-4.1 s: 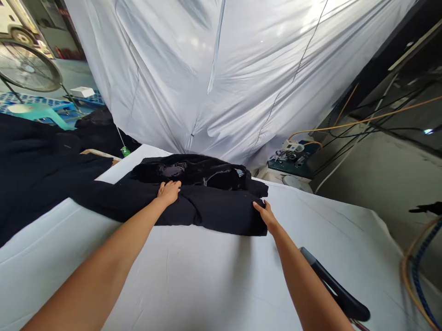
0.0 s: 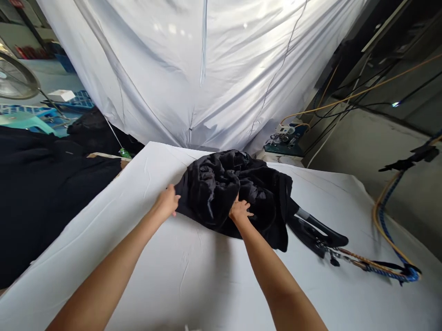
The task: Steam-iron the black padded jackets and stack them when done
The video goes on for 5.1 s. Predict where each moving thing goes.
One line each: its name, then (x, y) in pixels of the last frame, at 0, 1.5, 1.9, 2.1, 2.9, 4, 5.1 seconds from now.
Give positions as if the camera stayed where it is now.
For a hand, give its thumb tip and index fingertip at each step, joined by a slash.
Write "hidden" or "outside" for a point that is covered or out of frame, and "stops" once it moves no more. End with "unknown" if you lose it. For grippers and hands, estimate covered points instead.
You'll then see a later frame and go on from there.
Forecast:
black padded jacket: (233, 193) (219, 201) (218, 202) (219, 203) (226, 210) (225, 207) (228, 200)
black steam iron: (316, 234) (316, 234) (316, 234) (316, 234) (313, 240) (288, 263) (257, 254)
left hand: (173, 199)/(171, 194) (220, 249)/(234, 243) (243, 254)/(252, 238) (252, 256)/(265, 249) (258, 259)/(260, 246) (213, 235)/(216, 234) (174, 213)/(169, 209)
right hand: (230, 210)/(236, 195) (272, 257)/(264, 251) (269, 251)/(276, 237) (269, 255)/(277, 241) (303, 228)/(307, 225) (275, 249)/(284, 248) (245, 242)/(255, 242)

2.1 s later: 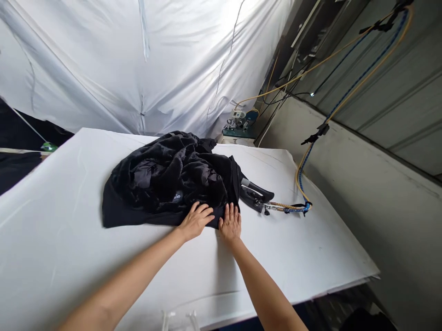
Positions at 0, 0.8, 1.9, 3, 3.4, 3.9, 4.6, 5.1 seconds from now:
black padded jacket: (174, 182) (180, 187) (180, 184) (184, 179) (179, 176) (176, 175) stops
black steam iron: (255, 197) (254, 198) (233, 218) (207, 217) (200, 218) (184, 217) (158, 214) (144, 217)
left hand: (205, 221)/(216, 213) (210, 222)/(213, 212) (168, 212)/(172, 211) (122, 199)/(116, 197) (122, 194)/(120, 193) (147, 207)/(149, 197) (117, 195)/(126, 190) (118, 188)/(112, 189)
right hand: (222, 217)/(229, 205) (247, 190)/(251, 188) (223, 210)/(231, 208) (196, 210)/(207, 209) (188, 209)/(200, 209) (172, 212)/(187, 210) (145, 209)/(163, 207) (131, 209)/(152, 207)

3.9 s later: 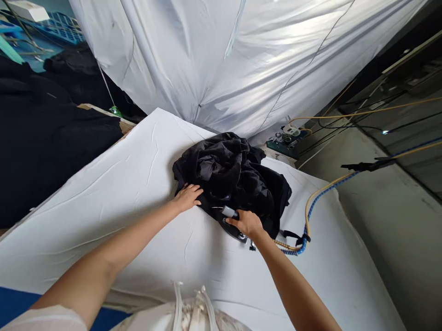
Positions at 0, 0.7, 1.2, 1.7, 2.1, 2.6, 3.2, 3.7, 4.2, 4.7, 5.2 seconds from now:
black steam iron: (235, 225) (215, 214) (203, 212) (184, 196) (195, 208) (211, 214) (220, 217) (230, 220) (220, 214) (211, 206) (198, 199)
left hand: (201, 201)/(203, 193) (182, 182)/(188, 181) (180, 175)/(175, 174) (178, 165)/(176, 166) (172, 160)/(177, 160) (194, 179)/(199, 180) (183, 187)/(177, 174) (191, 198)/(195, 189) (187, 200)/(191, 181) (185, 192)/(187, 177) (178, 164)/(175, 160)
right hand: (227, 218)/(236, 218) (206, 206)/(216, 207) (195, 202)/(207, 204) (174, 184)/(189, 188) (185, 199)/(199, 202) (204, 206)/(216, 208) (214, 206)/(225, 211) (223, 211)/(233, 215) (213, 203)/(223, 208) (203, 194)/(214, 199) (189, 188)/(201, 192)

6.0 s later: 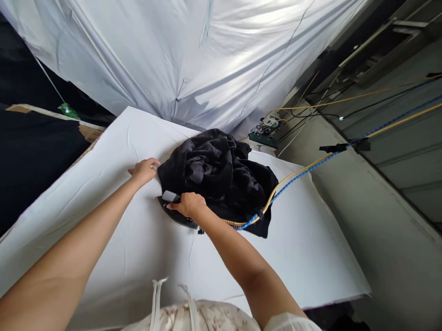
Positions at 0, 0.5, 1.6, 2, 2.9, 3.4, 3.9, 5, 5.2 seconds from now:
black steam iron: (180, 211) (233, 218) (241, 224) (254, 228) (253, 230) (243, 227) (204, 225) (270, 237) (275, 245)
left hand: (153, 168)/(159, 165) (174, 188)/(179, 189) (200, 214)/(202, 211) (178, 198)/(175, 189) (161, 188)/(154, 186) (163, 188)/(157, 186) (166, 183)/(163, 185) (220, 207)/(222, 203) (220, 208)/(222, 206)
right hand: (164, 206)/(181, 204) (221, 211)/(229, 209) (229, 217)/(235, 215) (241, 220)/(246, 219) (246, 223)/(250, 221) (231, 218)/(238, 216) (192, 217)/(203, 213) (257, 226)/(263, 225) (262, 237)/(266, 234)

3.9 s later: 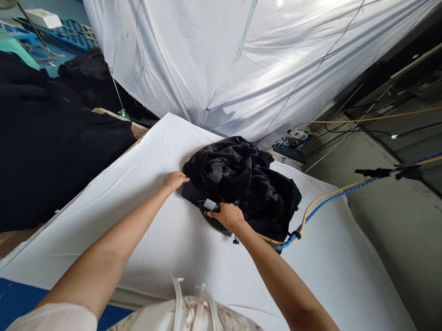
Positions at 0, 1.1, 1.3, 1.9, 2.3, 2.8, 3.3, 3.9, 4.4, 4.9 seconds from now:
black padded jacket: (240, 186) (236, 189) (235, 187) (234, 188) (235, 189) (245, 193) (239, 191) (246, 193) (252, 196) (245, 196)
black steam iron: (218, 219) (281, 250) (284, 261) (292, 255) (291, 260) (293, 261) (313, 257) (323, 263) stops
left hand: (189, 178)/(186, 180) (235, 210)/(237, 208) (234, 212)/(237, 211) (232, 208)/(234, 208) (233, 210)/(234, 209) (243, 224)/(247, 223) (252, 235)/(255, 235) (260, 239)/(265, 235) (274, 218)/(272, 213) (262, 220)/(265, 216)
right hand: (207, 213)/(218, 213) (273, 238)/(279, 241) (277, 252)/(283, 252) (282, 240)/(287, 245) (282, 245)/(288, 249) (281, 245)/(287, 248) (311, 242)/(316, 244) (291, 237)/(284, 232) (277, 200)/(274, 197) (298, 207)/(296, 192)

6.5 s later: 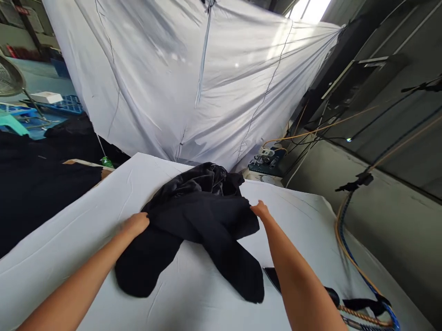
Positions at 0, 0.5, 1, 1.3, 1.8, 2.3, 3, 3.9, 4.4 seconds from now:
black padded jacket: (197, 216) (201, 221) (217, 232) (211, 231) (205, 231) (216, 246) (208, 258) (213, 236) (209, 243)

